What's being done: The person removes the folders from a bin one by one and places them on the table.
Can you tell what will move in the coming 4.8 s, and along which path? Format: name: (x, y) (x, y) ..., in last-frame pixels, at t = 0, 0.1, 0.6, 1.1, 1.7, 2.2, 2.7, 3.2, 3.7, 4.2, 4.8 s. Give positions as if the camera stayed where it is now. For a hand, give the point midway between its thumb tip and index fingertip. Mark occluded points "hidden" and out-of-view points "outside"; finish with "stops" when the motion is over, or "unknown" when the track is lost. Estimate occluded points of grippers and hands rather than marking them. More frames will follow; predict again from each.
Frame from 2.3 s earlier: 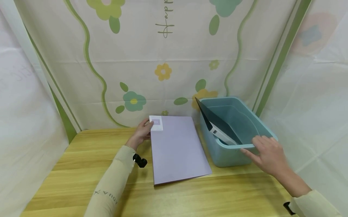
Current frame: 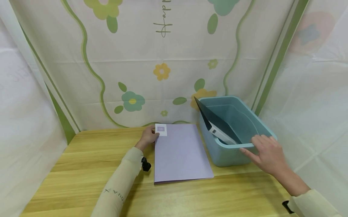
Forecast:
left hand: (157, 131) (157, 131) (155, 133) (155, 134) (155, 135) (157, 134) (163, 134) (171, 135) (179, 135) (184, 135) (191, 135)

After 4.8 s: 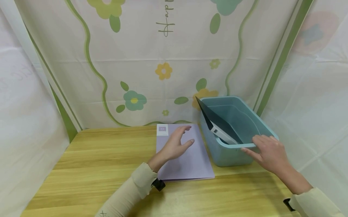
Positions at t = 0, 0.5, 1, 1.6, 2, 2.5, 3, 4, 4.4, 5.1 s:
black folder with white spine label: (219, 124) (219, 124) (219, 124) (219, 124) (219, 124) (220, 121) (222, 120) (227, 116) stops
left hand: (193, 134) (199, 133) (206, 132) (211, 129) (212, 126) (216, 123) (221, 120) (230, 117) stops

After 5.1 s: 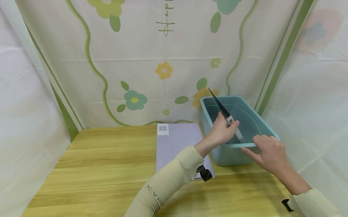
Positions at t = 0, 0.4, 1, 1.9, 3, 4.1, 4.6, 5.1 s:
black folder with white spine label: (227, 115) (225, 115) (222, 115) (224, 116) (223, 115) (222, 113) (220, 111) (218, 111)
left hand: (231, 115) (229, 115) (231, 118) (222, 114) (216, 114) (212, 112) (208, 111) (204, 112)

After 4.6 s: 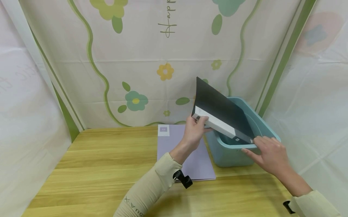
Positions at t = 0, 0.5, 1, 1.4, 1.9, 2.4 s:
black folder with white spine label: (221, 112) (220, 112) (218, 111) (216, 110) (214, 109) (211, 109)
left hand: (209, 112) (205, 113) (201, 114) (198, 113) (194, 112) (190, 110)

